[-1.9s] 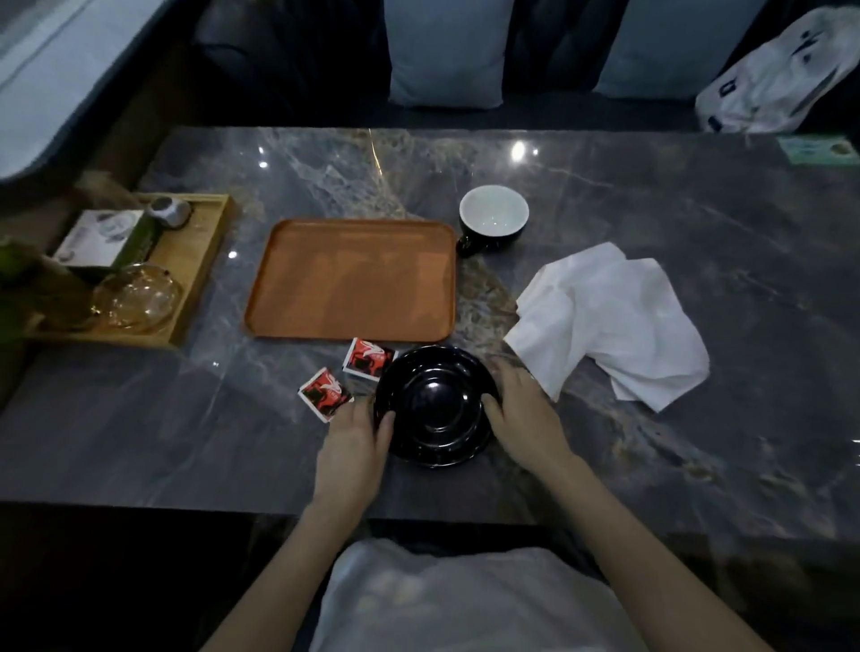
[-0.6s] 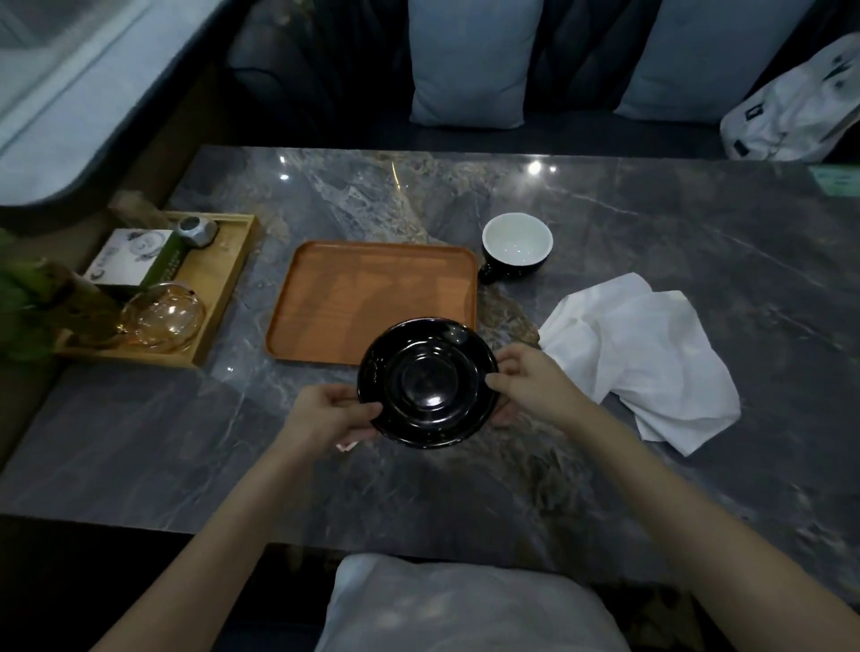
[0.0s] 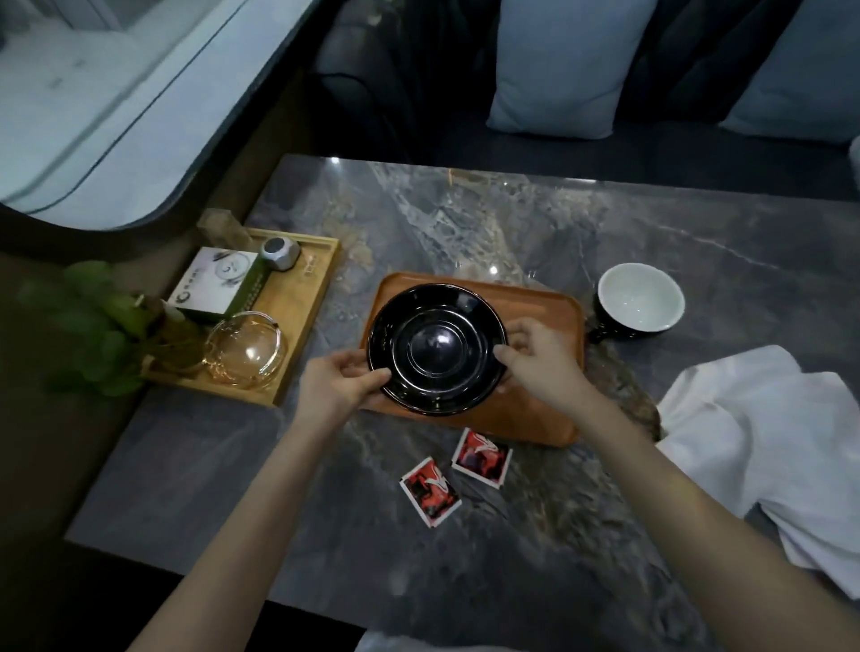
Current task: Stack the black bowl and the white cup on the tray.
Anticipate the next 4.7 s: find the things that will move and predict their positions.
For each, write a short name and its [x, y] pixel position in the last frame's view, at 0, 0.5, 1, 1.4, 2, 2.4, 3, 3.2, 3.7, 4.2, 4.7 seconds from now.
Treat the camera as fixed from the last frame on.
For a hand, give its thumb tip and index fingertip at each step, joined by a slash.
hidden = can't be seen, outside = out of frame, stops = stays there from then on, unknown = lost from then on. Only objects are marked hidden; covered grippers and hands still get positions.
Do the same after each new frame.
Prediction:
black saucer-like bowl: [437, 348] [420, 334] [417, 338] [419, 337] [419, 348] stops
black cup with white interior: [638, 301] [638, 301] [638, 301] [638, 301] [638, 301] [638, 302] [648, 284] [625, 263] [464, 279] [413, 322] [411, 323]
left hand: [388, 374]/[377, 362] [374, 351]/[368, 339] [372, 348]/[363, 337] [378, 343]/[364, 337] [578, 331]/[565, 291] [609, 336]/[595, 339] [610, 319]/[598, 325] [588, 298]/[581, 291] [428, 323]/[417, 326] [380, 359]/[371, 359] [380, 362]/[374, 361]
right hand: [493, 346]/[495, 333] [470, 338]/[469, 329] [464, 341]/[463, 331] [470, 342]/[470, 338] [682, 295]/[670, 282] [684, 296]/[679, 280] [702, 282]/[672, 282] [682, 260]/[653, 262] [513, 274]/[490, 266] [454, 317]/[439, 305] [451, 316]/[444, 305]

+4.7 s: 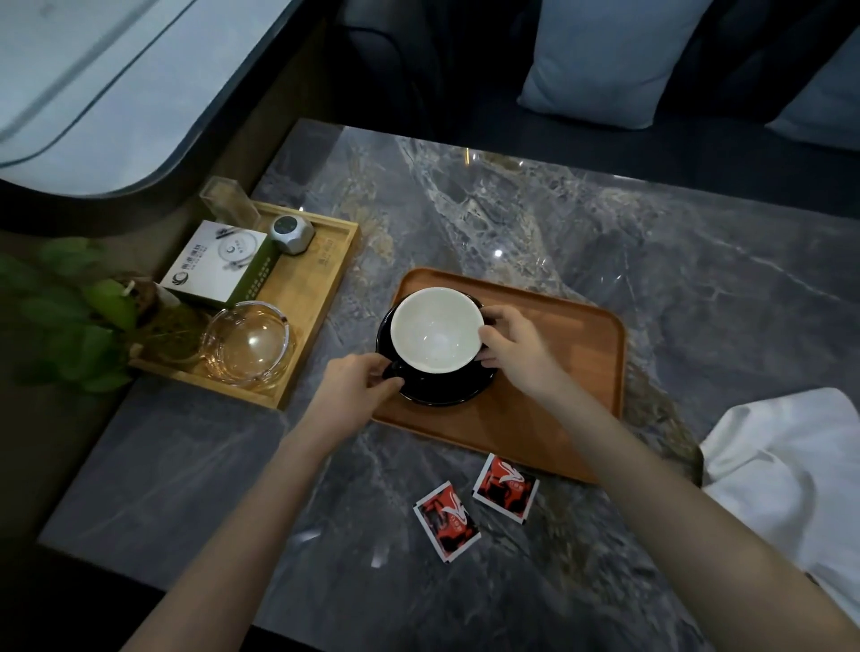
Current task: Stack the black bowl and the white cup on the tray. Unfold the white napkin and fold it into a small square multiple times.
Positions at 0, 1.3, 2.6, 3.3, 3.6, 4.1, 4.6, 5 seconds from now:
white cloth napkin: [793, 477] [793, 477] outside outside [850, 514] outside outside outside
left hand: [400, 375]/[392, 371] [723, 535]/[739, 474] [803, 491]/[792, 514] outside outside [846, 453]/[823, 475] outside unknown
right hand: [481, 328]/[473, 313] [828, 515]/[854, 457] [842, 555]/[804, 558] outside outside outside outside unknown

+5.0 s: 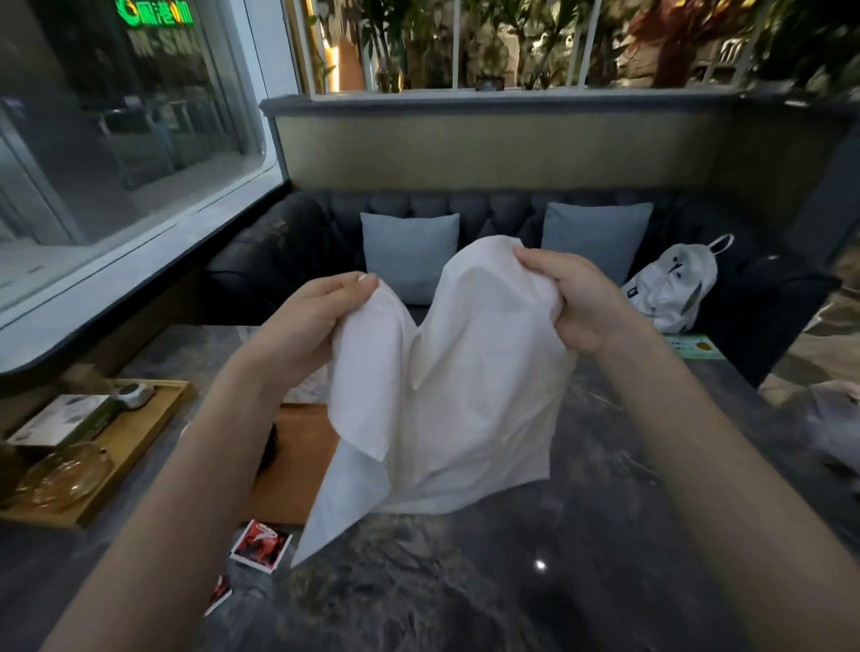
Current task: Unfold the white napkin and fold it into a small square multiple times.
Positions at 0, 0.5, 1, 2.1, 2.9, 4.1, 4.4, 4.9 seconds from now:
white cloth napkin: [450, 390] [477, 499] [465, 530] [467, 508] [478, 496] [485, 496] stops
left hand: [381, 281]/[384, 304] [399, 372]/[402, 383] [388, 390]/[395, 395] [451, 427]/[440, 401] [453, 446]/[440, 416] [430, 561]/[417, 518] [456, 561]/[444, 517] [459, 562]/[447, 520]
right hand: [512, 251]/[492, 266] [500, 350]/[486, 354] [521, 396]/[510, 395] [477, 435]/[491, 411] [485, 472]/[498, 450] [558, 551]/[580, 512] [484, 565]/[490, 522] [516, 562]/[522, 525]

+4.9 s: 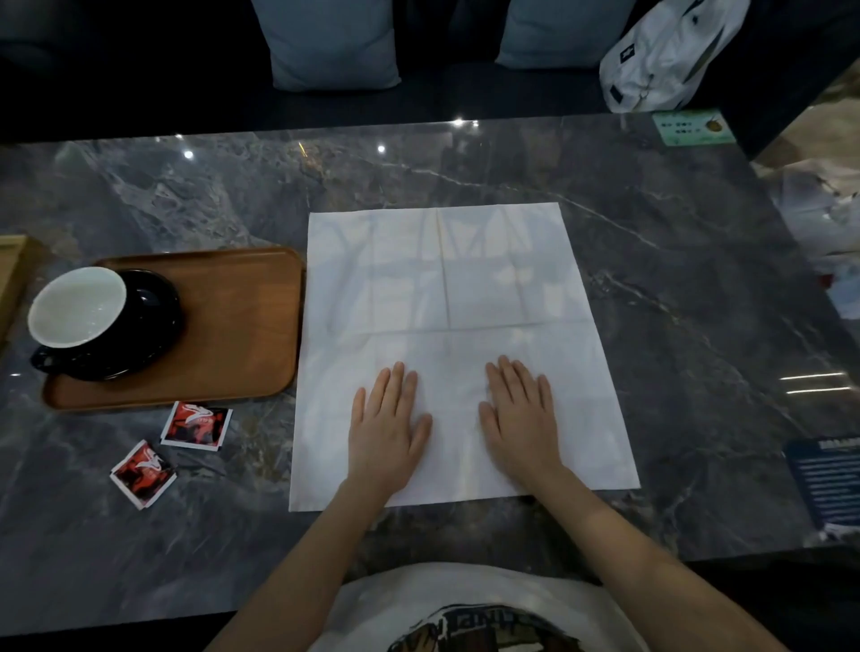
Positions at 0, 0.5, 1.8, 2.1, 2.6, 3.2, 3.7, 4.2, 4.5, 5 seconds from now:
white cloth napkin: [450, 339] [450, 339] [457, 356] [455, 371] [461, 386] [459, 402] [455, 415] stops
left hand: [425, 411]/[409, 370] [431, 290]/[419, 262] [448, 311]/[416, 253] [412, 295]/[420, 273] [368, 350]/[387, 335] [331, 409]/[340, 402] [324, 485]/[337, 461] [334, 500]/[338, 487] [333, 503]/[335, 498] [321, 508]/[318, 508]
right hand: [486, 401]/[492, 363] [472, 262]/[463, 264] [445, 242]/[442, 241] [459, 288]/[454, 283] [535, 304]/[528, 307] [604, 386]/[589, 375] [604, 452]/[583, 426] [617, 483]/[590, 449] [622, 491]/[600, 477] [618, 490]/[604, 490]

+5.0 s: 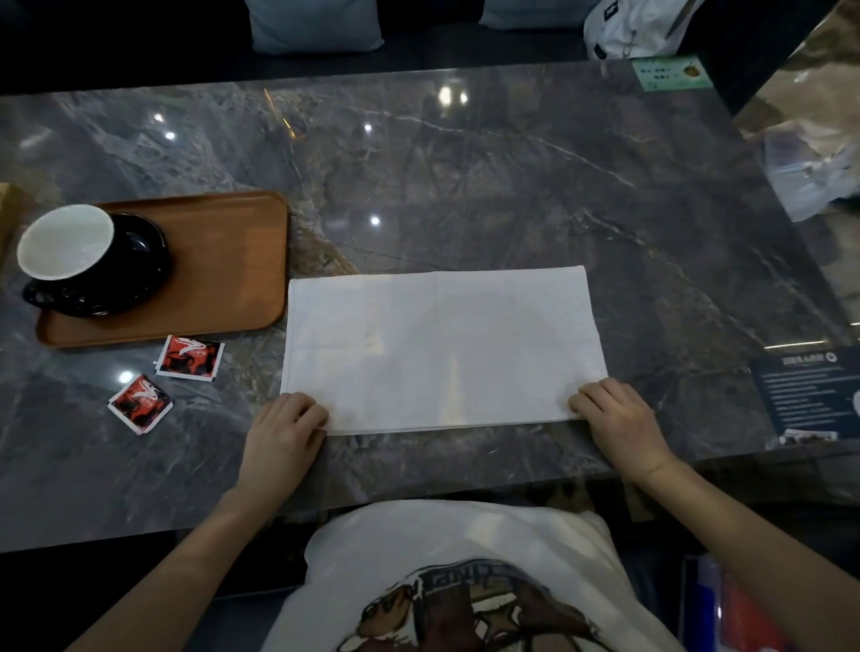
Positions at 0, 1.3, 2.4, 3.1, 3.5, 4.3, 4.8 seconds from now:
white cloth napkin: [442, 350] [442, 353] [442, 353] [442, 353] [442, 353] [441, 354] [402, 352]
left hand: [314, 425]/[311, 428] [435, 319]/[424, 282] [392, 387]/[384, 347] [373, 384]/[361, 352] [479, 390]/[470, 342] [480, 388]/[471, 342] [499, 351]/[472, 328]
right hand: [594, 404]/[582, 406] [436, 317]/[444, 280] [508, 377]/[516, 335] [555, 355]/[560, 336] [552, 293]/[562, 257] [553, 264]/[556, 269] [449, 244]/[433, 243]

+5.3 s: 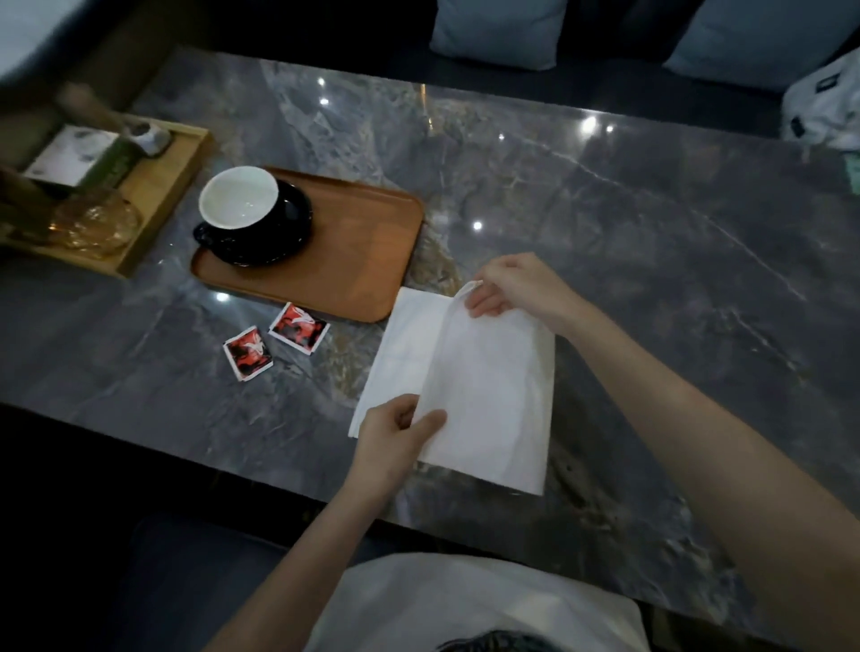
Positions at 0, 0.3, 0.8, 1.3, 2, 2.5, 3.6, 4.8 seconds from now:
white cloth napkin: [464, 387] [446, 383] [452, 381] [453, 375] [453, 375] [453, 375] [450, 381] [446, 415]
left hand: [442, 413]/[445, 420] [386, 409]/[393, 410] [358, 408]/[359, 411] [395, 384]/[396, 368] [442, 348]/[437, 318] [442, 345]/[437, 315] [428, 318]/[445, 288] [380, 402]/[410, 371]
right hand: [480, 280]/[470, 290] [424, 279]/[426, 287] [411, 282]/[412, 291] [446, 305]/[438, 289] [495, 344]/[530, 314] [473, 410]/[506, 367] [507, 352]/[513, 320] [521, 433]/[504, 392]

